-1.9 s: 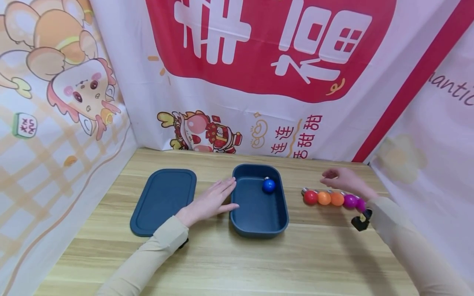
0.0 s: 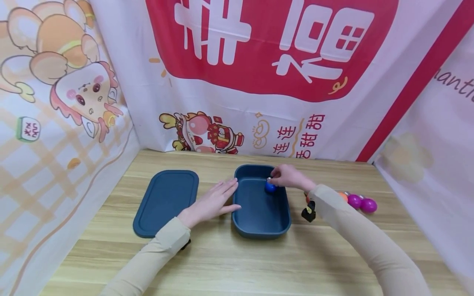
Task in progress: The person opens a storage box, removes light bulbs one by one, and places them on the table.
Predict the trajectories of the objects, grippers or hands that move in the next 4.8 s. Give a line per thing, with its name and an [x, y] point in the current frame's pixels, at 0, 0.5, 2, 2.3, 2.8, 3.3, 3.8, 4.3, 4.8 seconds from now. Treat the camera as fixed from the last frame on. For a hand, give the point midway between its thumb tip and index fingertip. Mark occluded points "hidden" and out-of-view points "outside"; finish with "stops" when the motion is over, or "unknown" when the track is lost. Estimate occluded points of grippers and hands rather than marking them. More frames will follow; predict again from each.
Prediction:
blue light bulb: [270, 187] [270, 187] [264, 191] [266, 187] [279, 179] [295, 177] [317, 182] [340, 190] [364, 194]
right hand: [266, 179] [264, 180] [258, 188] [261, 184] [274, 177] [290, 176] [311, 181] [335, 189] [360, 192]

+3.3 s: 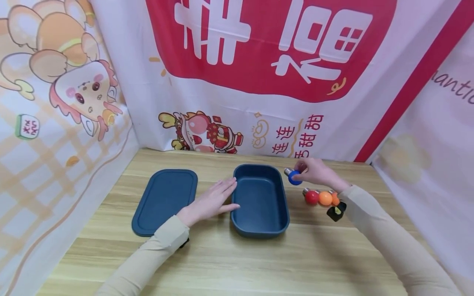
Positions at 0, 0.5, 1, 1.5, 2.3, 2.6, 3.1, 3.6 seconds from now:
blue light bulb: [294, 177] [315, 182] [338, 190] [362, 194] [388, 204] [383, 208] [381, 211] [381, 212]
right hand: [289, 175] [310, 181] [333, 189] [358, 192] [384, 201] [380, 206] stops

